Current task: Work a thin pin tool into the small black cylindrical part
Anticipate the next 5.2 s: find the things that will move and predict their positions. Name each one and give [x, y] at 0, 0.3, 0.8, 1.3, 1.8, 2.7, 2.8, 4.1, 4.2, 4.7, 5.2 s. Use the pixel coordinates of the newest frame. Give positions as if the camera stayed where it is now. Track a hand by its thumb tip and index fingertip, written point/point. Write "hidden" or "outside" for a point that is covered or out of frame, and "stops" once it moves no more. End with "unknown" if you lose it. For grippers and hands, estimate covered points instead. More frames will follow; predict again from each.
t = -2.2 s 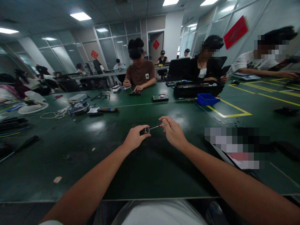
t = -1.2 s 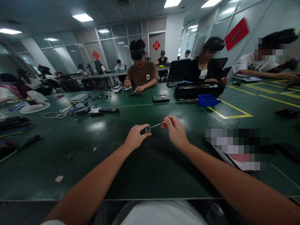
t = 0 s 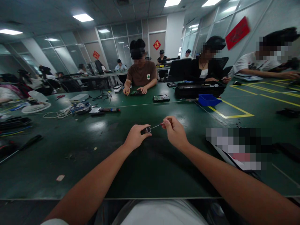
left hand: [151, 134]/[150, 126] [151, 135]/[151, 126] [151, 134]/[150, 126] [151, 135]/[150, 126] [151, 135]/[151, 126] [151, 134]/[151, 126] [151, 134]/[151, 126] [151, 137]/[151, 129] [151, 136]/[151, 128] [147, 129]/[148, 127] [150, 134]/[149, 134]

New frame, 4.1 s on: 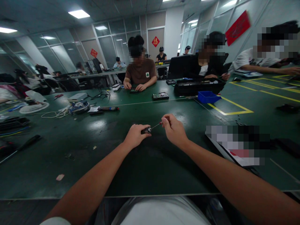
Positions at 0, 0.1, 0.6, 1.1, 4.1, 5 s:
small black cylindrical part: [147, 130] [146, 129] [142, 127] hidden hidden [52, 136]
left hand: [151, 135]/[150, 127] [150, 134]/[150, 126] [146, 127]/[147, 126] [150, 132]/[148, 132] unknown

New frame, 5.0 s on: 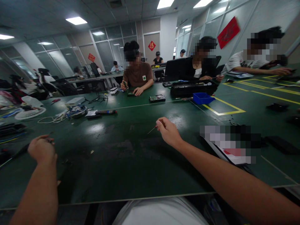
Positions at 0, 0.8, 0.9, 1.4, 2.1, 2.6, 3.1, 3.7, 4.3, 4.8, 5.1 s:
small black cylindrical part: [49, 141] [138, 126] [139, 128] [139, 128] [141, 129] stops
left hand: [52, 137]/[50, 135] [136, 124]/[140, 121] [139, 127]/[143, 123] [142, 131]/[142, 125] [143, 132]/[144, 125] stops
right hand: [157, 121]/[156, 124] [158, 121]/[157, 121] [157, 121]/[157, 124] [158, 121]/[156, 120] [157, 122]/[156, 122] [155, 122]/[157, 126] [156, 120]/[161, 128] [155, 121]/[162, 131] [157, 123]/[155, 119] [159, 119]/[158, 121] [162, 117]/[161, 121]

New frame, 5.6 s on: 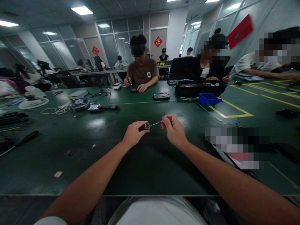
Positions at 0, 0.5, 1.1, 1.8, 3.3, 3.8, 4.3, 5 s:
small dark ring insert: hidden hidden hidden hidden hidden hidden [148, 128] [152, 139]

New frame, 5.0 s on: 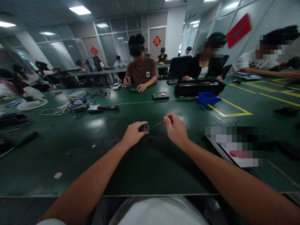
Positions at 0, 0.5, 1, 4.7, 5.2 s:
small black cylindrical part: [144, 128] [143, 130] hidden hidden [117, 117]
left hand: [147, 133]/[148, 123] [149, 131]/[148, 131] [154, 142]/[155, 139] [49, 133]/[41, 127] [118, 119]/[119, 112]
right hand: [165, 117]/[164, 120] [166, 117]/[164, 119] [165, 117]/[163, 119] [162, 118]/[161, 120] [159, 121]/[157, 120]

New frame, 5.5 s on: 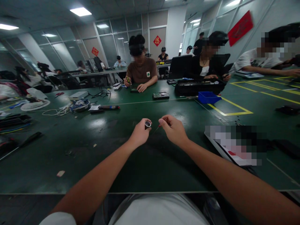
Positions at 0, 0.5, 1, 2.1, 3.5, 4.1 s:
thin red-handled pin tool: [158, 127] [159, 121] [160, 121] [162, 120] stops
right hand: [160, 119]/[160, 123] [162, 118]/[160, 118] [162, 119]/[160, 120] [168, 112]/[167, 116] [167, 115]/[165, 117] [167, 115]/[166, 117]

